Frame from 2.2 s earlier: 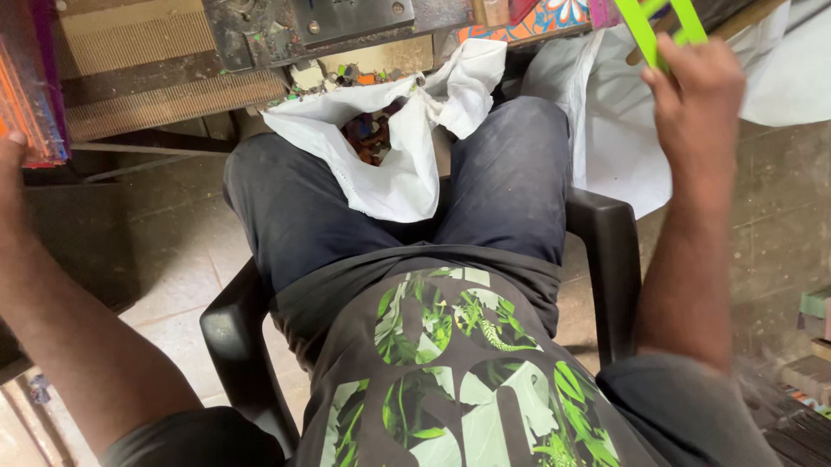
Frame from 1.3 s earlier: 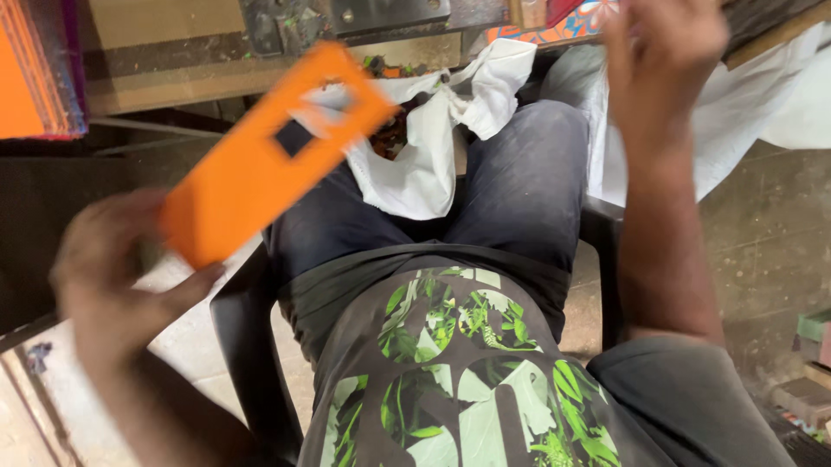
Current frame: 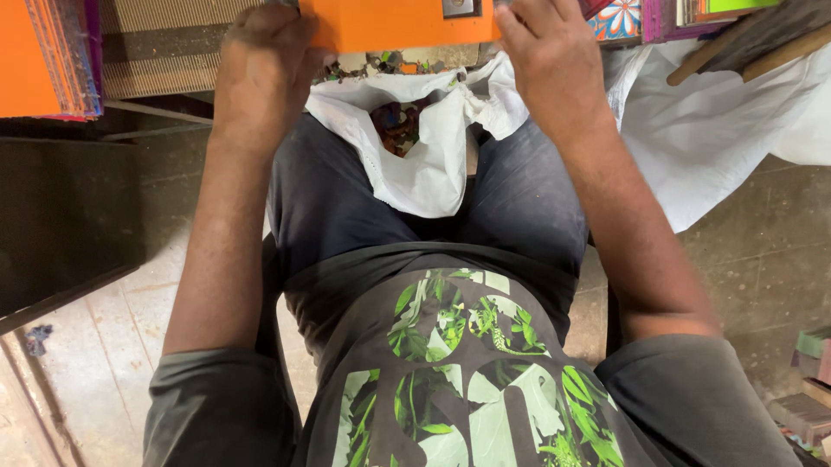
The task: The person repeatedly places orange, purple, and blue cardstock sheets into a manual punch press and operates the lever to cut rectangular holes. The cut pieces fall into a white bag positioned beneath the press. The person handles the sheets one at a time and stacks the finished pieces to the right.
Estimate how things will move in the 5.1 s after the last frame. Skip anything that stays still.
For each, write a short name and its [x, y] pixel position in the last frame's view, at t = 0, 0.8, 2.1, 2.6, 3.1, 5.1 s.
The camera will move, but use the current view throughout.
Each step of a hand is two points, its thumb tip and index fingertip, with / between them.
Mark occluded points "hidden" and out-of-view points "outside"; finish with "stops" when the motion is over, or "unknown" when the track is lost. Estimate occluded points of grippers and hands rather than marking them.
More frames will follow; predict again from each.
orange cardstock sheet: [403, 21] [411, 1] [402, 13] [415, 2] [405, 19] hidden
orange cardstock sheet: [23, 60] [23, 60] [23, 60] [23, 60] [23, 60] [153, 145]
left hand: [322, 58]/[311, 29] [323, 20]/outside [322, 20]/[305, 5] [326, 14]/[308, 7] [314, 40]/[301, 31] [138, 280]/[90, 258]

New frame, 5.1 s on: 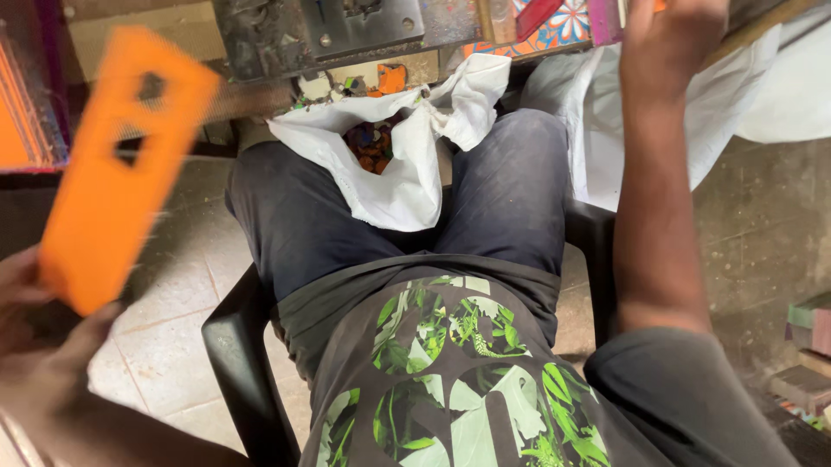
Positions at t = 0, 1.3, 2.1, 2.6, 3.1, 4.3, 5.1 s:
orange cardstock sheet: [126, 169] [372, 26] [395, 12] [360, 29] [374, 20] [379, 42] [603, 87]
left hand: [119, 302]/[69, 284] [291, 59]/[277, 41] [293, 41]/[276, 27] [286, 30]/[270, 27] [296, 31]/[277, 23] [294, 76]/[282, 53] [76, 207]/[57, 196]

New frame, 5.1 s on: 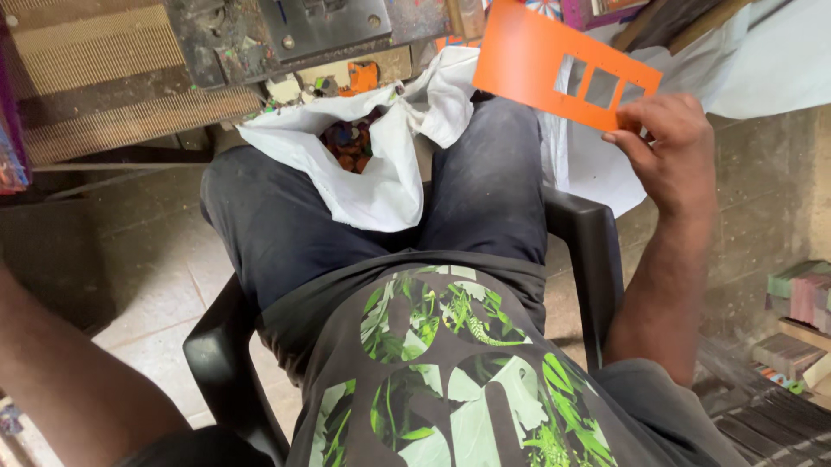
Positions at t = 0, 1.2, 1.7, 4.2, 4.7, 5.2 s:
orange cardstock sheet: [565, 71] outside outside stops
orange cardstock sheet: hidden [185, 153] [344, 68] hidden [379, 7] [325, 18]
left hand: [32, 229]/[9, 219] [157, 275]/[84, 240] [274, 133]/[236, 71] unknown
right hand: [607, 141]/[628, 127] outside [434, 88]/[425, 57] [408, 198]/[401, 180] [423, 10]/outside [417, 8]/[397, 7]

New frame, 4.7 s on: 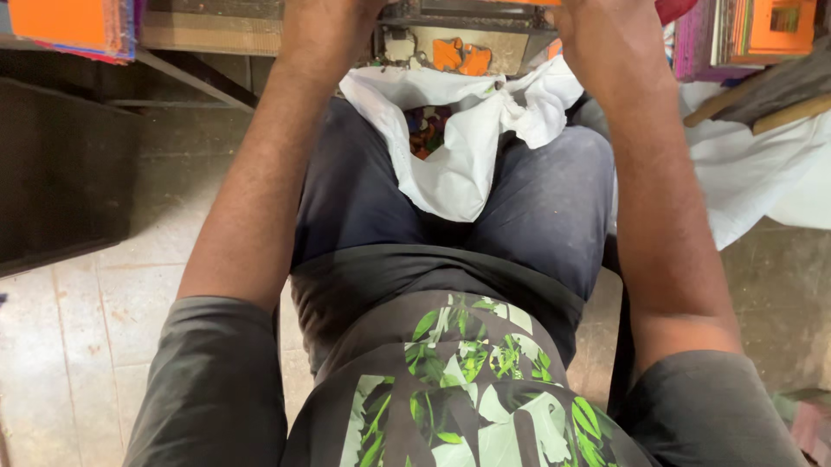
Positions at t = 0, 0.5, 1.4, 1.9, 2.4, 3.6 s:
orange cardstock sheet: [519, 3] outside [757, 89] hidden hidden [776, 44]
orange cardstock sheet: [55, 22] [55, 22] [87, 44] [100, 53] [145, 110] [488, 25]
right hand: [559, 17]/[567, 2] [557, 13]/[538, 7] [735, 151]/[750, 139] unknown

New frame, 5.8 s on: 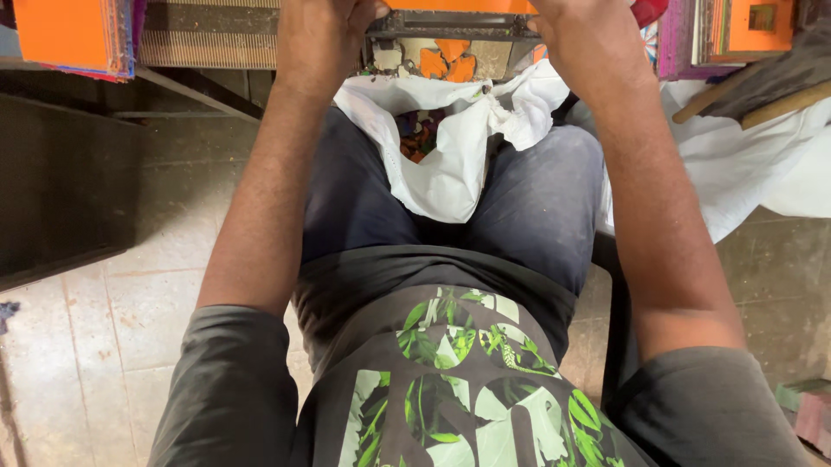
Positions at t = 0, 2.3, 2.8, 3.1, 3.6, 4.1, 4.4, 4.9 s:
orange cardstock sheet: [457, 6] hidden hidden hidden [777, 24] stops
orange cardstock sheet: [60, 32] [89, 57] [106, 106] [242, 90] [483, 72] [476, 41] [476, 35] [473, 69]

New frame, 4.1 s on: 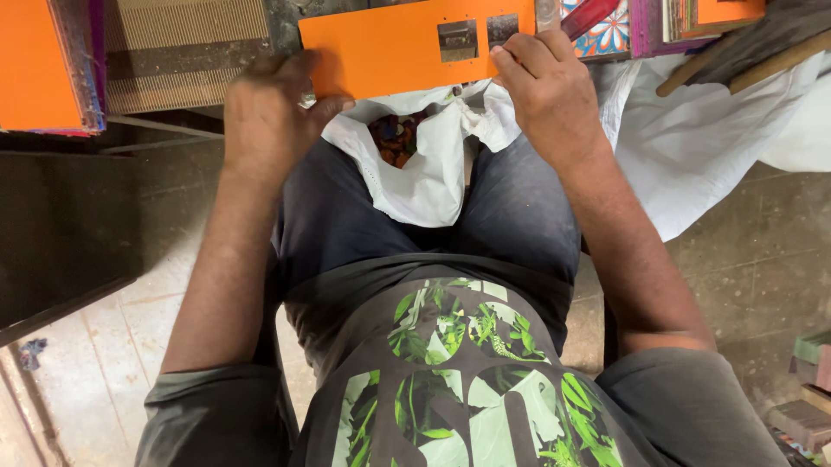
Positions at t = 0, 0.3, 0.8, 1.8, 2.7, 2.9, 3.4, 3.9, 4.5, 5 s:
orange cardstock sheet: [415, 47] [414, 40] [413, 76] [417, 43] [414, 28] [412, 20] outside outside outside outside
left hand: [345, 105]/[314, 53] [343, 101]/[322, 65] [340, 125]/[314, 85] [335, 106]/[319, 49] [331, 78]/[313, 31] [325, 70]/[309, 29] [324, 26]/outside [321, 21]/outside [314, 22]/outside [317, 24]/outside
right hand: [501, 76]/[500, 54] [506, 70]/[500, 52] [494, 121]/[492, 94] [491, 89]/[492, 62] [504, 55]/[494, 41] [504, 47]/[494, 33] [477, 88]/[472, 76] [440, 219]/[429, 201] [457, 220]/[455, 199] [455, 213]/[446, 187]

